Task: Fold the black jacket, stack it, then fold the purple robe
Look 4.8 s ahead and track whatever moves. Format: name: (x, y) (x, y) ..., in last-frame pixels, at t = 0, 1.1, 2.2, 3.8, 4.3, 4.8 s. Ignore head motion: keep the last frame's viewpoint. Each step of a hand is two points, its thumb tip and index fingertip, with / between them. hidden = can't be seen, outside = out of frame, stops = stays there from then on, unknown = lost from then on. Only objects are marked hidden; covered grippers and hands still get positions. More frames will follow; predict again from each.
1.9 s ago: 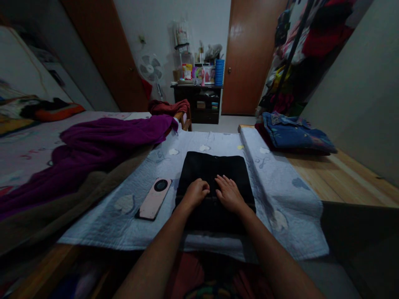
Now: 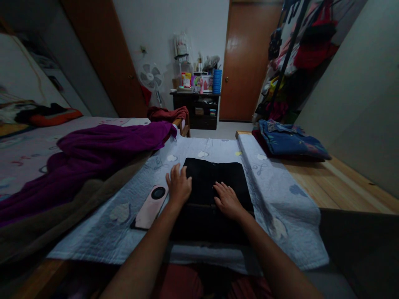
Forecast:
black jacket with brown collar: (213, 198) (214, 198) (214, 195) (209, 191) stops
left hand: (189, 179)/(186, 169) (194, 184)/(183, 169) (194, 176)/(196, 176) (180, 208)/(176, 191) (201, 215)/(209, 215) (198, 211)/(204, 211)
right hand: (216, 198)/(213, 186) (241, 187)/(247, 179) (239, 181)/(235, 182) (244, 200)/(243, 190) (226, 216)/(218, 214) (202, 206)/(202, 193)

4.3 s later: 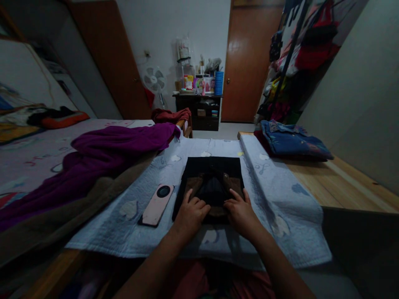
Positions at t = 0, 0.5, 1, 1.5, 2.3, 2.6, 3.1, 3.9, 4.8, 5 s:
left hand: (205, 212)/(212, 212) (203, 208)/(208, 208) (195, 208)/(204, 190) (199, 209)/(208, 198) (201, 176)/(203, 176) (209, 178)/(214, 170) (217, 190)/(216, 174) stops
right hand: (229, 213)/(221, 212) (206, 204)/(206, 191) (210, 209)/(206, 206) (220, 195)/(225, 183) (219, 197)/(222, 183) unknown

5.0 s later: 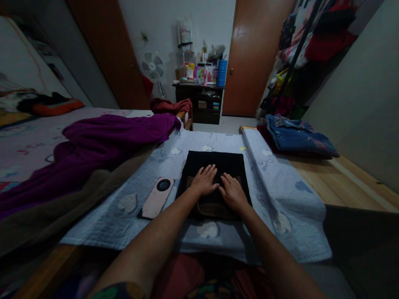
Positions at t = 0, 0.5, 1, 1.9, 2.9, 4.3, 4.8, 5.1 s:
left hand: (218, 185)/(217, 170) (218, 184)/(217, 170) (212, 218)/(215, 209) (208, 213)/(209, 207) (206, 207)/(208, 205) (209, 198)/(207, 181) stops
right hand: (219, 185)/(220, 177) (220, 194)/(221, 181) (220, 194)/(221, 182) (225, 215)/(219, 208) (227, 208)/(218, 204) (217, 195)/(220, 183) (218, 196)/(221, 183) (220, 198)/(227, 182)

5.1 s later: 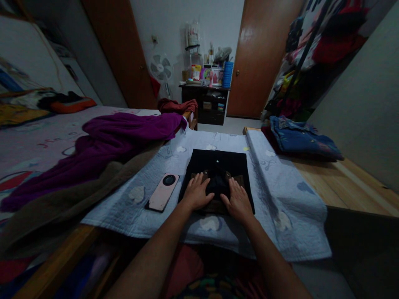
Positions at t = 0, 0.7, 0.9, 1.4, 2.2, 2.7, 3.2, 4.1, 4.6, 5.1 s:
left hand: (212, 194)/(209, 179) (212, 194)/(210, 179) (213, 195)/(210, 180) (214, 192)/(207, 176) (205, 174)/(200, 164) (203, 173)/(196, 165) (214, 184)/(208, 170) (218, 180)/(219, 169) stops
right hand: (223, 194)/(229, 180) (229, 181)/(229, 174) (223, 187)/(227, 176) (223, 187)/(227, 176) (222, 187)/(226, 176) (222, 188)/(227, 176) (225, 180)/(229, 170) (221, 176)/(227, 167) (216, 176)/(219, 164) (220, 174)/(229, 166)

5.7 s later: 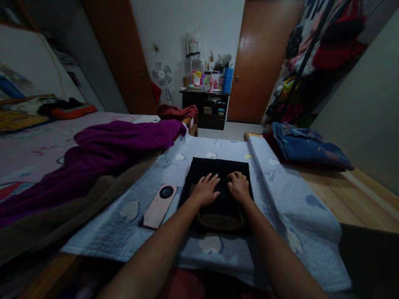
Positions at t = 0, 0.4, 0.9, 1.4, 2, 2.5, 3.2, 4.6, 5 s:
right hand: (230, 183)/(228, 176) (230, 183)/(228, 176) (232, 179)/(230, 177) (228, 177)/(227, 179) (253, 181)/(250, 179) (248, 183)/(248, 186) (244, 183)/(249, 186) (255, 178)/(254, 182) (232, 176)/(229, 177)

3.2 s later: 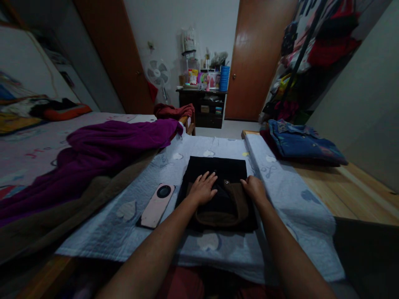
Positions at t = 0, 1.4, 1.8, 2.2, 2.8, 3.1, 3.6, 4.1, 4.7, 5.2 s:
right hand: (241, 180)/(246, 183) (252, 175)/(250, 179) (229, 174)/(226, 175) (226, 176)/(224, 178) (245, 169)/(243, 172) (243, 173)/(243, 176) (224, 175)/(227, 173) (230, 176)/(227, 174) (226, 176)/(224, 177) (235, 171)/(234, 172)

